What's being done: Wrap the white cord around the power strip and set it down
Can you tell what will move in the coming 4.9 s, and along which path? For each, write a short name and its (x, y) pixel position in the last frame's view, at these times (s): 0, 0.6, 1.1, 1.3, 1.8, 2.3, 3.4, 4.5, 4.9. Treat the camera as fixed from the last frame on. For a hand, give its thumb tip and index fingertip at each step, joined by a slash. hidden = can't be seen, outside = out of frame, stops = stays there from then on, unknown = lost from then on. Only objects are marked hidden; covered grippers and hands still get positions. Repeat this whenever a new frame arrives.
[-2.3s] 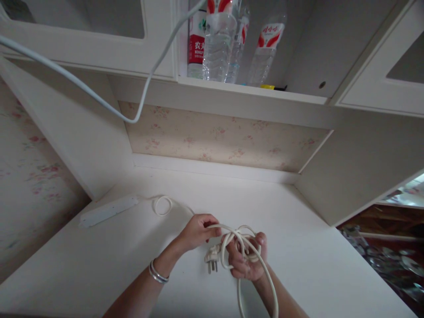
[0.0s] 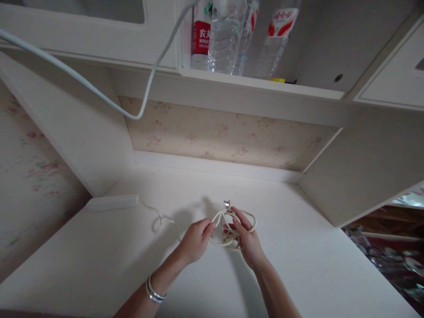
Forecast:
white cord with plug: (229, 226) (225, 224) (208, 205) (196, 188) (180, 173) (183, 180) (188, 188) stops
left hand: (214, 223)/(213, 235) (208, 216)/(212, 216) (150, 204)/(149, 195) (122, 208)/(124, 196) (121, 192)/(122, 197) (117, 199)/(118, 194) (206, 234)/(199, 240) stops
right hand: (234, 218)/(231, 208) (229, 223)/(229, 210) (212, 201)/(214, 199) (208, 187)/(205, 187) (189, 179)/(196, 173) (203, 185)/(203, 178) (191, 248)/(192, 259) (191, 248)/(188, 256) (190, 248)/(188, 255)

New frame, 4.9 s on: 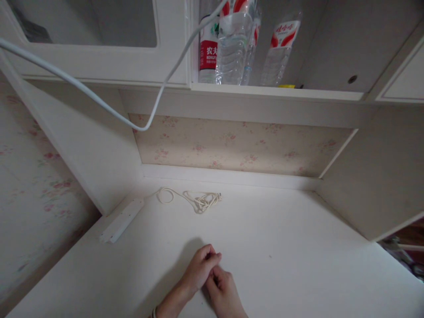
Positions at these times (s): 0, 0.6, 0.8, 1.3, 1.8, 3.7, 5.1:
white cord with plug: (199, 202) (199, 202) (199, 202) (199, 202) (199, 202) (220, 196) (223, 229)
left hand: (220, 255)/(213, 262) (220, 255)/(214, 262) (220, 254)/(213, 262) (220, 254)/(214, 262) (220, 255)/(214, 262) (220, 252)/(212, 261) (228, 240)/(232, 241)
right hand: (206, 273)/(204, 282) (207, 272)/(205, 283) (207, 274)/(204, 284) (207, 272)/(204, 282) (206, 273)/(204, 283) (231, 189)/(231, 196) (234, 230)/(229, 240)

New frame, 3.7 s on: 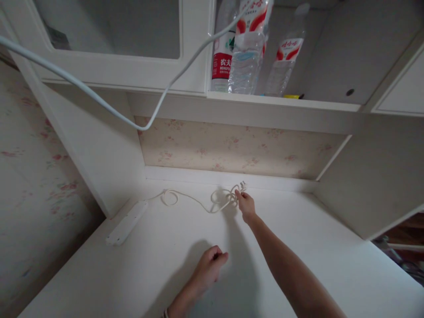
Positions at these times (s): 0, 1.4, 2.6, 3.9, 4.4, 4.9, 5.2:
white cord with plug: (227, 198) (234, 230) (232, 234) (233, 237) (235, 235) (230, 233) (230, 232)
left hand: (228, 253)/(221, 262) (236, 241)/(239, 242) (234, 237)/(237, 241) (227, 235)/(228, 241) (231, 256)/(239, 253) (218, 244)/(223, 243) (220, 243)/(225, 228)
right hand: (236, 191)/(235, 198) (241, 231)/(237, 241) (235, 242)/(230, 249) (250, 231)/(245, 237) (258, 229)/(255, 232) (261, 231)/(261, 242) (254, 231)/(251, 233)

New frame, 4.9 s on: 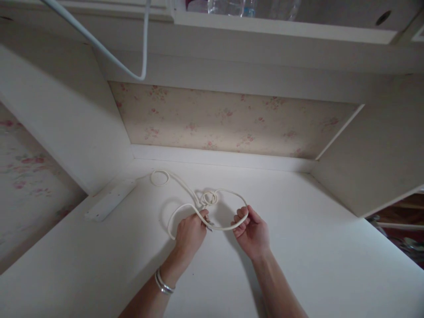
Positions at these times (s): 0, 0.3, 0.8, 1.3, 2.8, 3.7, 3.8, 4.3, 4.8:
white cord with plug: (211, 207) (213, 207) (211, 218) (223, 225) (211, 211) (208, 215) stops
left hand: (203, 219)/(208, 219) (204, 219)/(211, 205) (209, 221)/(221, 209) (203, 216)/(203, 208) (202, 210)/(205, 212) (206, 210)/(210, 208) (205, 209)/(209, 208) (209, 213)/(212, 211) (203, 209)/(204, 207)
right hand: (247, 206)/(246, 216) (241, 207)/(238, 209) (228, 209)/(228, 192) (253, 188)/(251, 192) (226, 225)/(218, 217) (218, 221)/(216, 216) (219, 221)/(216, 216) (218, 220)/(217, 220) (222, 217)/(220, 214)

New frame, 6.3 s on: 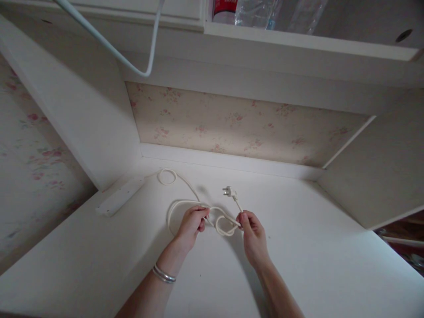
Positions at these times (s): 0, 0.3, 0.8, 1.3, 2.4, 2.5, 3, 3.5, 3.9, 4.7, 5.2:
white cord with plug: (220, 222) (223, 222) (227, 224) (229, 216) (222, 224) (221, 223) (218, 224) (222, 223) (221, 223) (218, 218) (224, 223)
left hand: (210, 210)/(208, 213) (216, 210)/(218, 209) (218, 210)/(221, 216) (217, 213)/(217, 208) (223, 226)/(227, 209) (222, 220)/(225, 211) (219, 209)/(221, 222) (219, 209)/(218, 223) (217, 208)/(220, 219) (215, 208)/(214, 215) (219, 213)/(220, 206)
right hand: (242, 216)/(238, 219) (244, 215)/(244, 207) (246, 213)/(244, 209) (258, 213)/(261, 211) (249, 213)/(247, 204) (247, 212)/(244, 205) (234, 214)/(225, 219) (243, 198)/(237, 199) (226, 200)/(222, 209) (235, 198)/(233, 211) (235, 206)/(238, 221)

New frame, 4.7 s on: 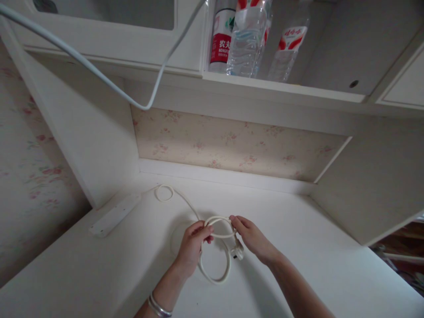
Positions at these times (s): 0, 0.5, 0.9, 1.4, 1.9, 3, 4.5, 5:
white cord with plug: (216, 237) (222, 242) (219, 246) (219, 242) (220, 236) (209, 250) (246, 226) (237, 227)
left hand: (213, 227)/(212, 234) (217, 232)/(218, 224) (212, 229)/(212, 228) (207, 223)/(207, 216) (200, 217)/(198, 215) (216, 229)/(221, 224) (182, 227)/(183, 227) (124, 223)/(112, 214)
right hand: (231, 215)/(230, 230) (232, 224)/(235, 239) (227, 226)/(232, 243) (238, 227)/(238, 242) (253, 227)/(249, 239) (219, 242)/(208, 256) unknown

